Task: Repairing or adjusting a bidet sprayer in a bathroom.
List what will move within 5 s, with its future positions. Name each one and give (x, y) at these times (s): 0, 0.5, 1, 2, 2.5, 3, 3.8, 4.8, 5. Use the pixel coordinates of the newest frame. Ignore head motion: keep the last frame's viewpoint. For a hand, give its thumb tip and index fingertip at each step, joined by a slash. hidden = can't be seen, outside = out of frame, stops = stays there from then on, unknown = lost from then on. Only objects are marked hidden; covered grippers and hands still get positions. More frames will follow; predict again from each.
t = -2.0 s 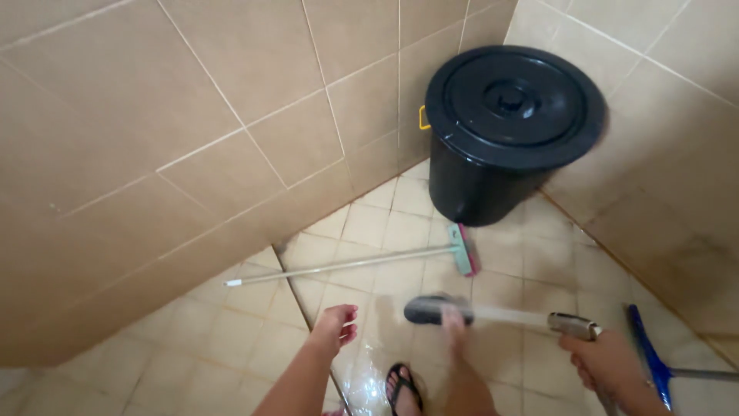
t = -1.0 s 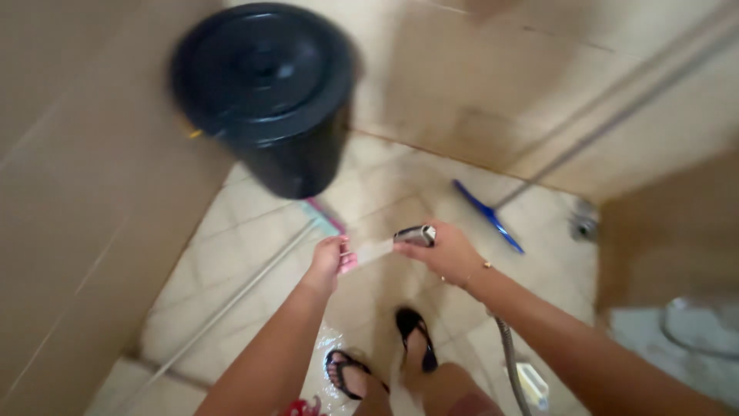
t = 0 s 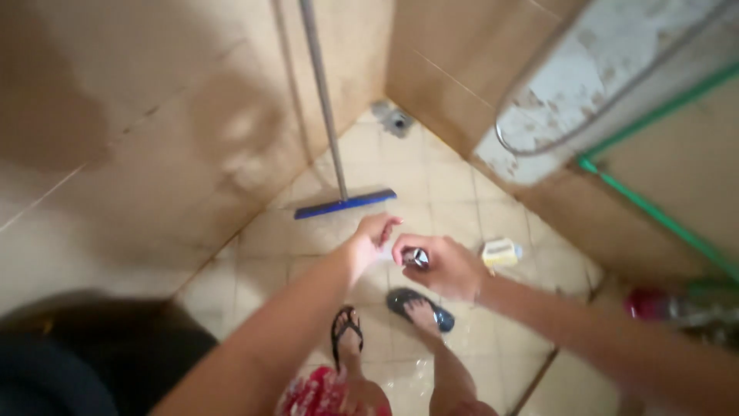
chrome bidet sprayer with hose: (418, 258) (422, 262) (521, 263) (537, 259) (565, 246) (488, 175) (524, 166) (610, 314) (730, 370)
left hand: (398, 220)/(391, 224) (436, 227)/(440, 230) (483, 228)/(507, 245) (556, 229)/(545, 250) (583, 207)/(578, 240) (497, 133)/(508, 166) (545, 131)/(541, 161) (646, 278)/(635, 320) (696, 335)/(714, 372)
right hand: (405, 273)/(401, 263) (421, 270)/(407, 258) (500, 259)/(504, 250) (515, 182)/(512, 188) (497, 166)/(491, 173) (497, 170)/(490, 169) (559, 174)/(541, 181) (666, 280)/(611, 278) (726, 331)/(706, 333)

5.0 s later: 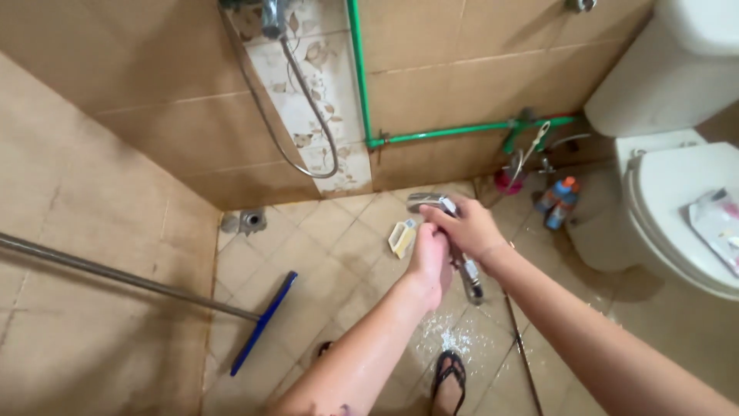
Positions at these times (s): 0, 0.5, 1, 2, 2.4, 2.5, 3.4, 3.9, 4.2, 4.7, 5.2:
chrome bidet sprayer with hose: (453, 225) (418, 200) (383, 151) (474, 104) (425, 104) (418, 115) (322, 261) (320, 269) (335, 269) (385, 232) (441, 170)
left hand: (435, 217)/(461, 227) (384, 188)/(385, 184) (352, 163)/(355, 169) (437, 105)/(448, 112) (445, 95)/(419, 89) (428, 110)/(410, 106) (314, 253)/(327, 247) (306, 256)/(324, 252) (329, 257)/(338, 251) (382, 213)/(391, 226) (437, 147)/(444, 160)
right hand: (425, 211)/(432, 213) (413, 215)/(420, 204) (379, 162)/(383, 155) (458, 76)/(466, 85) (423, 76)/(409, 106) (411, 85)/(400, 113) (330, 180)/(331, 184) (333, 198)/(342, 206) (351, 194)/(344, 190) (374, 190)/(384, 194) (427, 128)/(420, 155)

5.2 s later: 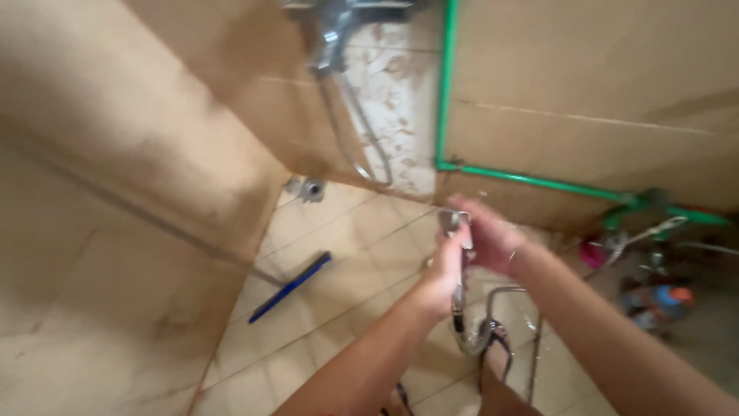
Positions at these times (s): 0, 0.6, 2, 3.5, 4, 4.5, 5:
chrome bidet sprayer with hose: (458, 248) (501, 194) (515, 188) outside outside outside outside
left hand: (460, 224)/(469, 236) (440, 184)/(440, 177) (457, 167)/(455, 172) (722, 158)/(710, 144) (646, 165)/(655, 161) (566, 168)/(575, 152) (475, 111)/(469, 114)
right hand: (456, 201)/(441, 224) (494, 203)/(503, 219) (509, 197)/(524, 218) outside outside (644, 196)/(614, 178) (517, 97)/(511, 93)

